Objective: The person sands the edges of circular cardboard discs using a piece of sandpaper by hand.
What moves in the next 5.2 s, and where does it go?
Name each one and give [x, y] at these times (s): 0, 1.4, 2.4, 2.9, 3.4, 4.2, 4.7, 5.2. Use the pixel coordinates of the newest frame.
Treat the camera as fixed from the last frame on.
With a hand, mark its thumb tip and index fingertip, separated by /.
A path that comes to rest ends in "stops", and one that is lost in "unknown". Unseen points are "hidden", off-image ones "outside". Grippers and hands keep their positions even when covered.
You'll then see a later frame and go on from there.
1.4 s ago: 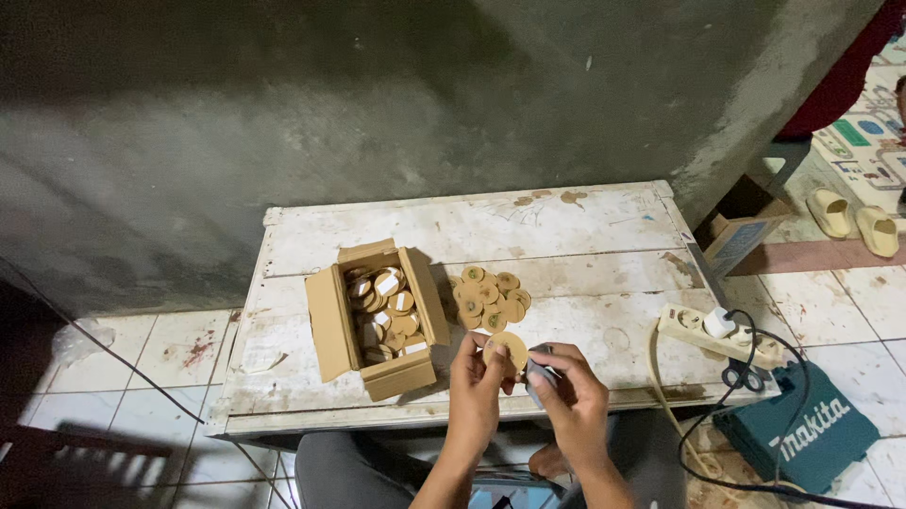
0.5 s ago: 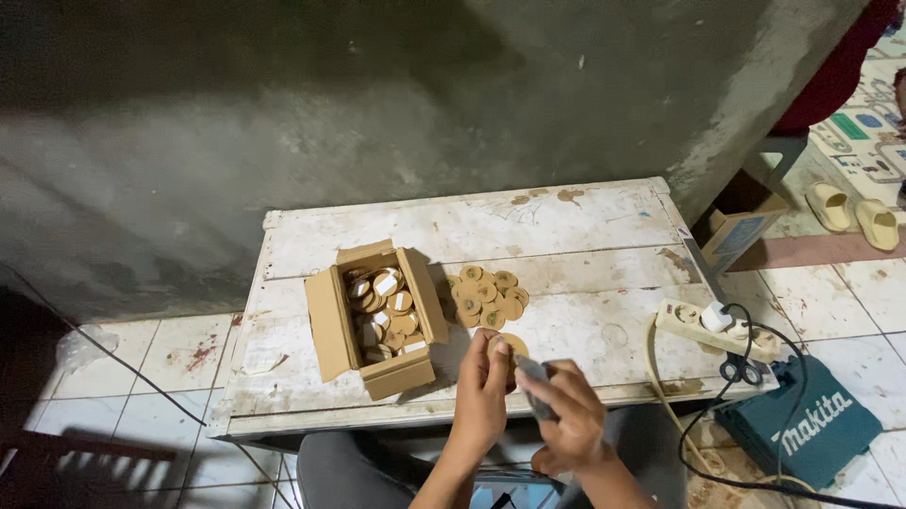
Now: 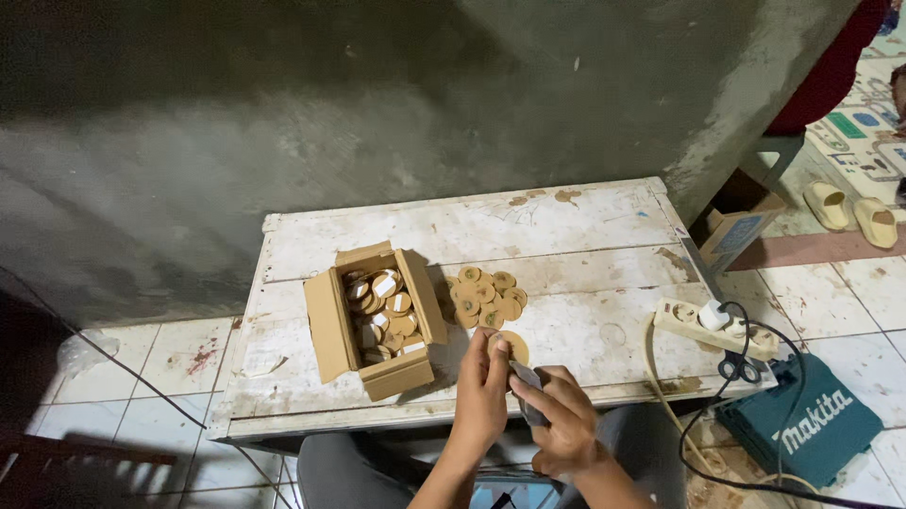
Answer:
round brown cardboard disc: [508, 352] [507, 349] [498, 348] [493, 341] [493, 336] stops
folded gray sandpaper: [528, 392] [536, 383] [527, 374] [529, 358] [529, 350] [512, 359] [508, 363] [526, 338]
left hand: [502, 339]/[509, 358] [503, 339]/[510, 353] [499, 335]/[502, 352] [495, 327]/[492, 349] [494, 324]/[495, 342] stops
right hand: [538, 465]/[516, 383] [545, 386]/[519, 370] [525, 379]/[520, 360] [534, 363]/[516, 341] [521, 352]/[516, 335] [509, 379]/[503, 345] [505, 371]/[497, 351] [525, 338]/[511, 321]

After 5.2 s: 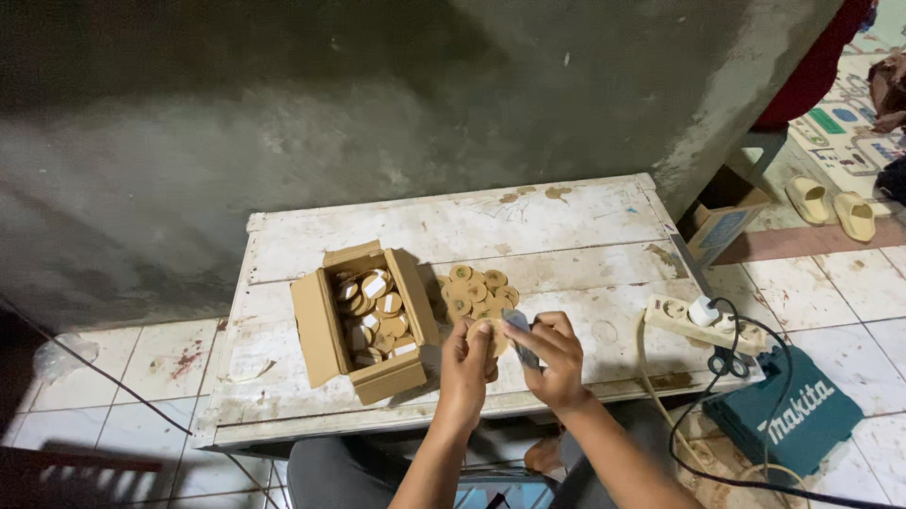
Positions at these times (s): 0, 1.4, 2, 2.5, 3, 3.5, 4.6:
folded gray sandpaper: [521, 341] [525, 349] [525, 348] [523, 356] [520, 363] stops
right hand: [519, 340]/[506, 324] [528, 365]/[508, 336] [519, 351]/[513, 336] [515, 361]/[512, 344] [515, 380]/[510, 349] [527, 403]/[503, 351] [508, 369]/[494, 353]

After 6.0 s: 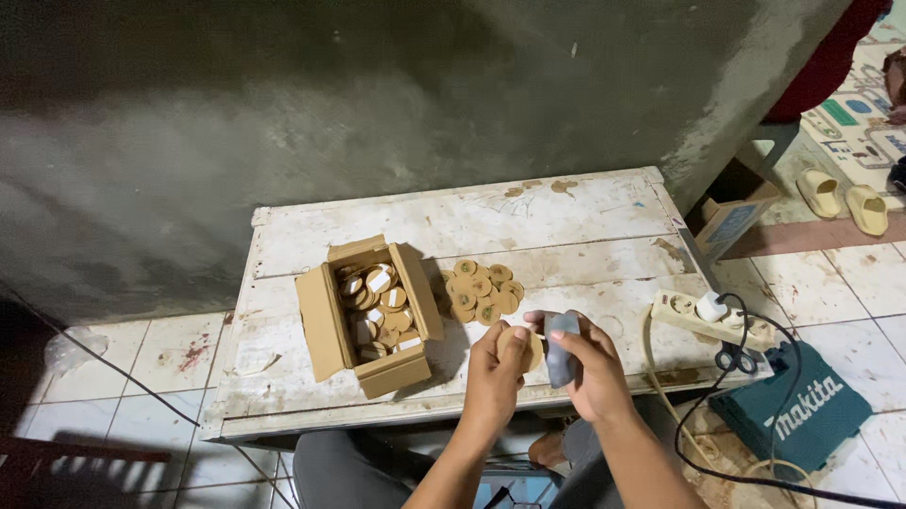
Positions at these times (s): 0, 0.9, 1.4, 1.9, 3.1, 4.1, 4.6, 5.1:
folded gray sandpaper: [561, 348] [523, 371] [544, 366] [528, 366] [526, 354] [530, 348] [545, 340] [545, 356]
left hand: [522, 329]/[512, 355] [507, 327]/[499, 354] [504, 325]/[495, 349] [509, 327]/[495, 357] [500, 323]/[494, 354] [517, 334]/[507, 357] stops
right hand: [554, 334]/[537, 319] [529, 398]/[513, 360] [533, 377]/[522, 357] [533, 382]/[520, 370] [526, 370]/[518, 359] [531, 366]/[522, 358] [551, 349]/[533, 338] [535, 360]/[525, 350]

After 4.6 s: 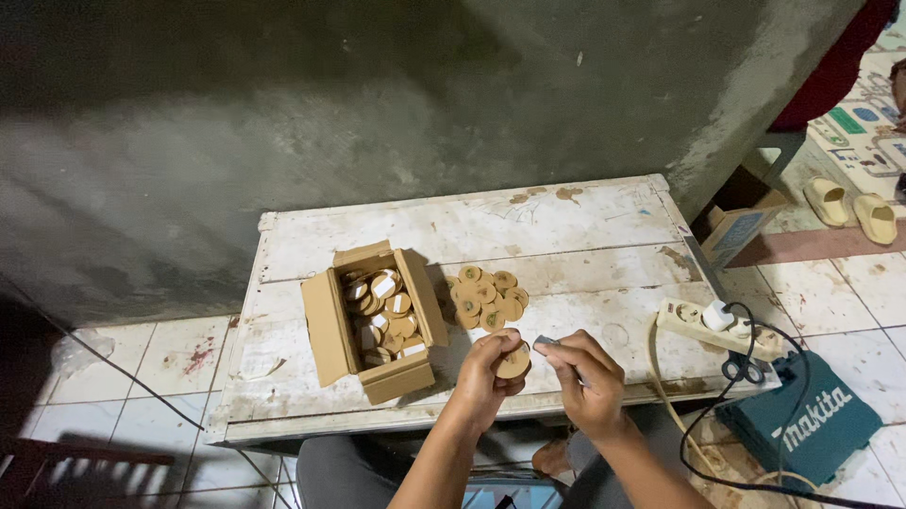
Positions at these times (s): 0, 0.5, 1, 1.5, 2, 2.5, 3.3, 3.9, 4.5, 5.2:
round brown cardboard disc: [512, 361] [512, 361] [510, 357] [514, 357] [516, 354] [511, 358] [512, 349] [519, 361] [509, 340] [500, 341]
folded gray sandpaper: [549, 346] [550, 363] [548, 358] [551, 362] [570, 358] [541, 362] [550, 368] [541, 346] [543, 351] [525, 355]
left hand: [518, 337]/[504, 355] [520, 338]/[504, 358] [511, 334]/[506, 354] [514, 336]/[506, 357] [516, 335]/[509, 352] [514, 335]/[505, 360] [507, 326]/[502, 354] [521, 342]/[513, 361] [504, 330]/[501, 350] [498, 329]/[497, 347]
right hand: [555, 356]/[538, 345] [539, 367]/[529, 356] [541, 360]/[525, 348] [541, 364]/[530, 354] [558, 354]/[550, 338] [541, 368]/[529, 357] [542, 374]/[538, 360] [544, 357]/[530, 348] [533, 357]/[528, 339] [526, 368]/[511, 350]

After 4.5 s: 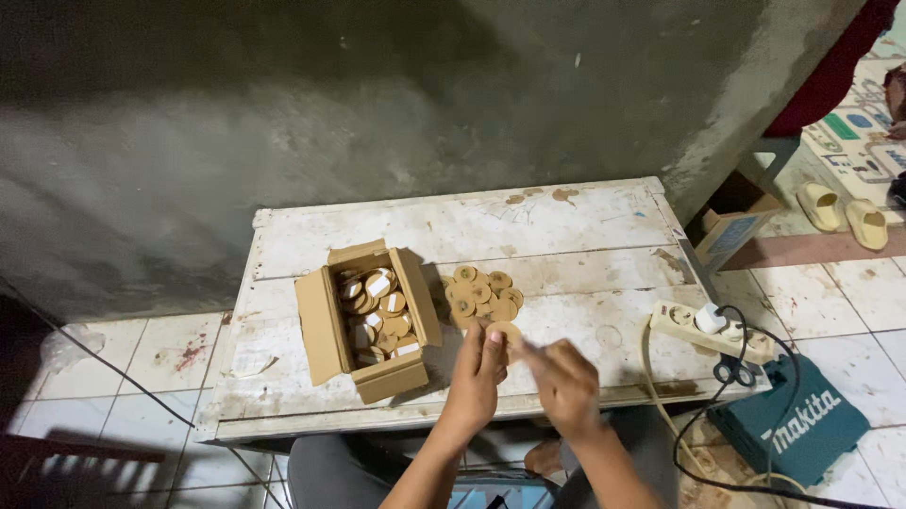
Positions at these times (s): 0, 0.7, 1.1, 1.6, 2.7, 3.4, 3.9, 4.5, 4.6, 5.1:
round brown cardboard disc: [503, 342] [494, 344] [491, 349] [493, 359] [492, 337] [486, 327] [487, 326] [484, 327] [480, 327] [495, 335]
folded gray sandpaper: [537, 353] [518, 357] [554, 341] [548, 349] [520, 336] [515, 340] [520, 331] [515, 333] [510, 346] [522, 325]
left hand: [498, 332]/[494, 353] [492, 332]/[490, 349] [488, 332]/[483, 351] [491, 346]/[485, 364] [490, 323]/[484, 341] [481, 313]/[479, 336] [483, 313]/[480, 334] [480, 314]/[478, 337] [474, 313]/[474, 334] [494, 322]/[489, 343]
right hand: [527, 360]/[521, 342] [519, 371]/[504, 352] [564, 327]/[529, 339] [545, 356]/[545, 337] [528, 347]/[514, 326] [517, 362]/[509, 332] [520, 347]/[512, 318] [512, 350]/[507, 320] [512, 360]/[503, 331] [532, 344]/[514, 315]

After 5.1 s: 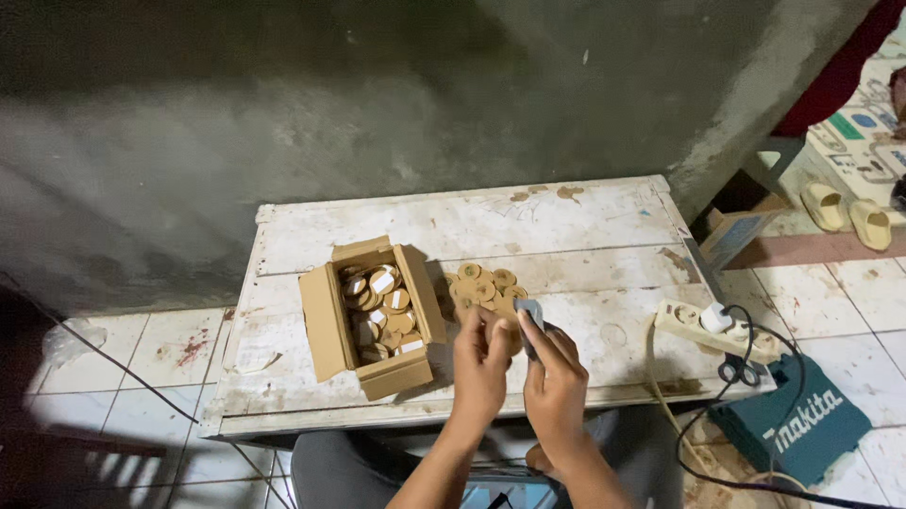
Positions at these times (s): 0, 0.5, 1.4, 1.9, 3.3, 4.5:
left hand: [502, 320]/[496, 341] [493, 322]/[492, 333] [505, 326]/[512, 357] [514, 329]/[519, 353] [507, 330]/[506, 358] [504, 331]/[498, 361]
right hand: [539, 344]/[522, 314] [526, 356]/[513, 320] [537, 331]/[531, 311] [532, 340]/[553, 311] [528, 340]/[527, 336] [526, 336]/[526, 333]

